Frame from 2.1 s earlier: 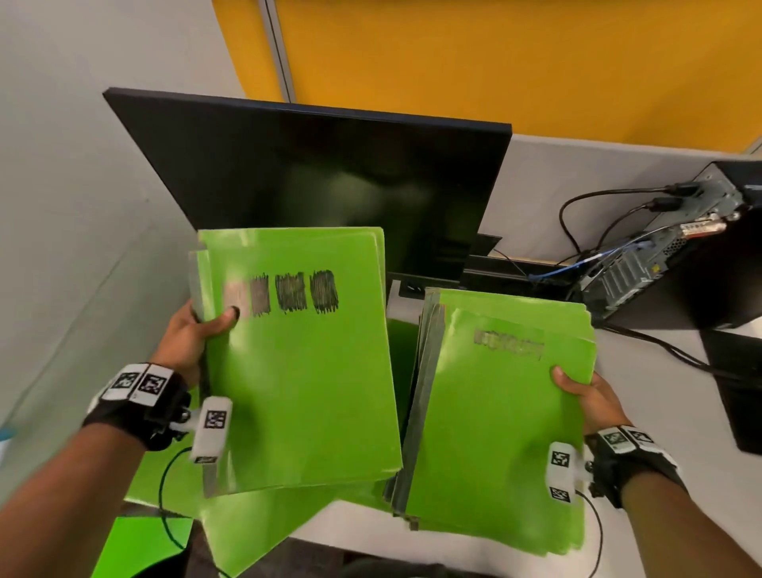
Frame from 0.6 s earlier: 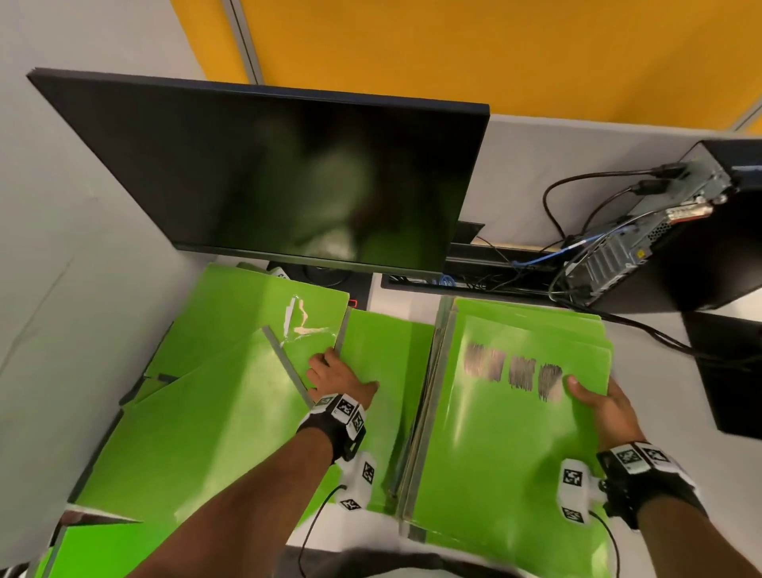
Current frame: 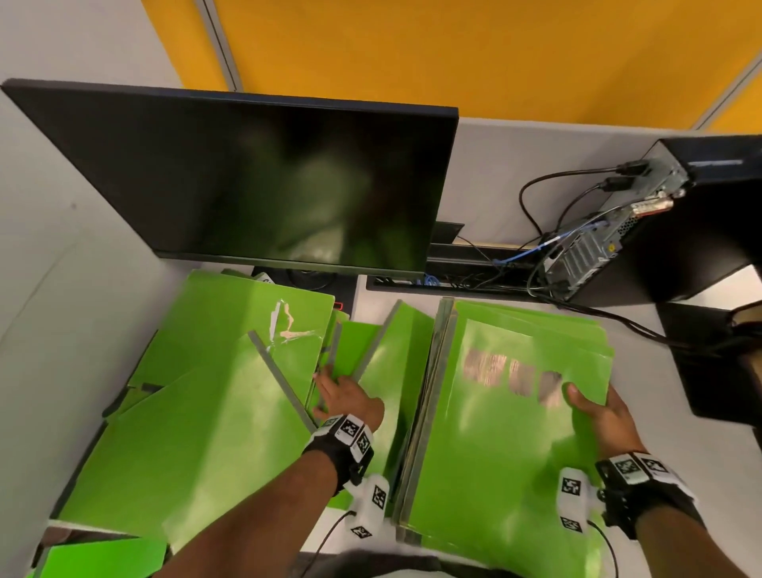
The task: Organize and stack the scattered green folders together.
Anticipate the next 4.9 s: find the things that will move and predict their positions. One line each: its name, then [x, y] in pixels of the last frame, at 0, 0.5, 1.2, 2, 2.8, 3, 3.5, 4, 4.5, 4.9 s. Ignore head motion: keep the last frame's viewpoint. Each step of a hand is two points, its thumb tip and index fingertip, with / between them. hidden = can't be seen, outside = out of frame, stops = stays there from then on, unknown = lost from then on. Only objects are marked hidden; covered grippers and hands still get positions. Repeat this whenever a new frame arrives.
stack of green folders: [506, 435] [500, 434] [523, 420] [518, 427] [494, 431] [482, 428] [487, 423] [485, 424] [471, 416] [452, 416]
green folders with black scribbles: [506, 443] [502, 441] [523, 430] [516, 436] hidden hidden hidden hidden hidden hidden
plain green folders with grey spines: [387, 399] [385, 409] [397, 361] [409, 210] [482, 421] [476, 422] [479, 419] [477, 423] [463, 418] [444, 421]
plain green folder with grey spine: [196, 447] [196, 447] [196, 447] [196, 447] [196, 447] [196, 447] [192, 465] [221, 392] [238, 395] [242, 372]
left hand: [368, 399]/[345, 380] [391, 384]/[340, 372] [371, 337]/[362, 325] [327, 239]/[314, 227] [425, 379]/[410, 345] [360, 371]/[367, 345] [238, 438]/[256, 371] [202, 340]/[184, 337] [217, 376]/[205, 413] [199, 351]/[191, 382]
right hand: [567, 383]/[570, 363] [556, 380]/[560, 362] [592, 381]/[588, 364] [579, 377]/[586, 360] [531, 371]/[544, 355] [533, 368]/[543, 356] [537, 377]/[549, 355] [540, 390]/[546, 364] [517, 373]/[519, 344] [492, 360]/[494, 330]

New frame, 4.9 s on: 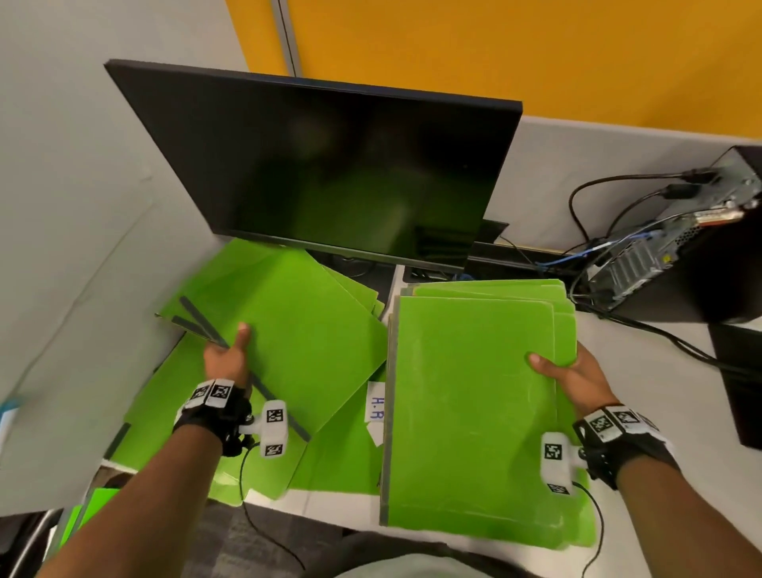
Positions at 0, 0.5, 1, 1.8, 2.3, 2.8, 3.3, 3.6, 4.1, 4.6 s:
stack of green folders: [482, 411] [491, 420] [485, 428] [492, 439] [493, 444] [506, 446] [505, 445] [504, 443] [503, 439] [485, 427]
plain green folder with grey spine: [292, 340] [348, 320] [515, 421] [503, 433] [499, 438] [514, 438] [515, 436] [514, 434] [511, 428] [489, 417]
plain green folder with grey spine: [161, 411] [161, 411] [161, 411] [257, 404] [292, 397] [323, 415] [319, 422] [324, 428] [296, 391] [281, 399]
left hand: [246, 322]/[235, 350] [264, 287]/[256, 291] [427, 358]/[407, 345] [287, 387]/[312, 327] [314, 370]/[323, 316] [350, 386]/[352, 334] [348, 395]/[351, 345] [351, 391]/[356, 350] [286, 330]/[282, 307] [273, 334]/[264, 301]
right hand: [530, 358]/[532, 331] [540, 364]/[544, 344] [555, 372]/[554, 360] [551, 394]/[561, 374] [558, 402]/[564, 379] [571, 407]/[579, 382] [569, 403]/[575, 379] [570, 401]/[573, 376] [569, 403]/[570, 373] [533, 374]/[545, 349]

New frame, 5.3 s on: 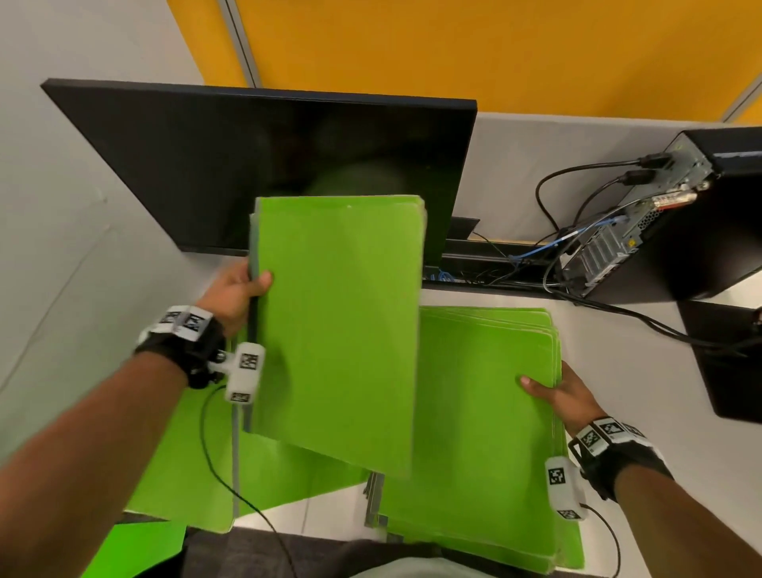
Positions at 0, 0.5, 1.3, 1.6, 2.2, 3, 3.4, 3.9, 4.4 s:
stack of green folders: [482, 431] [470, 437] [473, 424] [465, 422] [448, 427] [441, 423] [440, 420] [435, 422] [433, 428]
plain green folder with grey spine: [336, 334] [460, 433] [470, 426] [462, 426] [446, 430] [439, 427] [439, 424] [433, 425] [431, 431]
plain green folders with grey spines: [292, 471] [292, 471] [303, 411] [258, 398] [257, 440] [273, 377] [274, 367] [253, 359] [242, 351]
left hand: [269, 283]/[289, 272] [406, 360]/[394, 353] [269, 392]/[218, 398] [219, 371]/[179, 359] [220, 398]/[196, 398] [223, 352]/[213, 367] [232, 359]/[213, 365] [221, 342]/[203, 336] [184, 333]/[178, 311]
right hand: [520, 378]/[528, 354] [531, 371]/[528, 363] [513, 373]/[520, 358] [501, 362]/[508, 350] [487, 368]/[500, 357] [477, 362]/[490, 352] [478, 362]/[491, 354] [475, 361]/[485, 351] [476, 372]/[479, 360]

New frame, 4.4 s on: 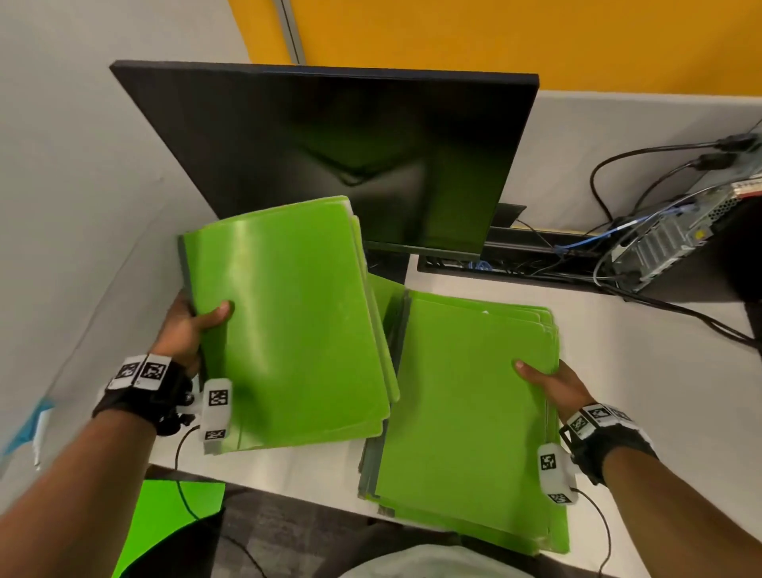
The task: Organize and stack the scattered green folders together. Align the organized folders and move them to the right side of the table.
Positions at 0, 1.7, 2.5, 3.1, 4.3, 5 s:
stack of green folders: [467, 417] [466, 413] [476, 419] [468, 420] [488, 408] [441, 320]
plain green folders with grey spines: [286, 328] [466, 407] [476, 411] hidden hidden hidden
green folder labelled I.T: [387, 310] [308, 338] [290, 338] [455, 404] [501, 405] [439, 362]
left hand: [231, 308]/[225, 287] [303, 363]/[289, 350] [203, 344]/[221, 326] [371, 377]/[378, 366] [452, 348]/[431, 325] [360, 344]/[347, 271]
right hand: [515, 363]/[517, 352] [514, 359]/[523, 355] [530, 368]/[537, 365] [556, 361]/[546, 358] [543, 385]/[568, 345] [507, 365]/[526, 315]

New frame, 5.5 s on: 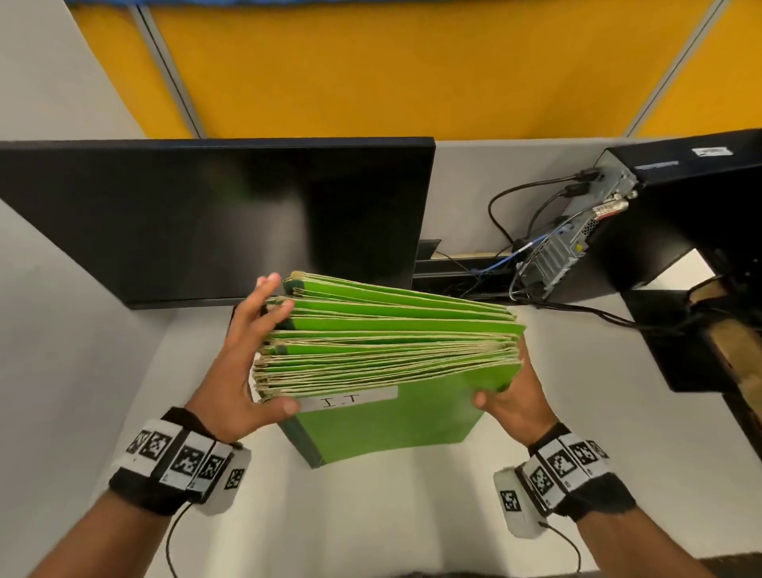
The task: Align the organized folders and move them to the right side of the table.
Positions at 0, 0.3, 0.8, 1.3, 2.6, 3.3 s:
stack of green folders: [391, 369] [388, 366] [392, 367] [388, 380] [579, 457] [627, 443]
green folder labelled I.T: [391, 420] [388, 416] [392, 416] [388, 418] [583, 458] [631, 443]
left hand: [309, 390]/[299, 304] [315, 397]/[299, 305] [323, 373]/[286, 284] [330, 423]/[325, 368] [532, 379]/[501, 382] [585, 378]/[535, 397]
right hand: [469, 384]/[488, 315] [476, 377]/[493, 306] [503, 350]/[503, 285] [443, 392]/[454, 347] [611, 362]/[617, 387] [643, 364]/[657, 384]

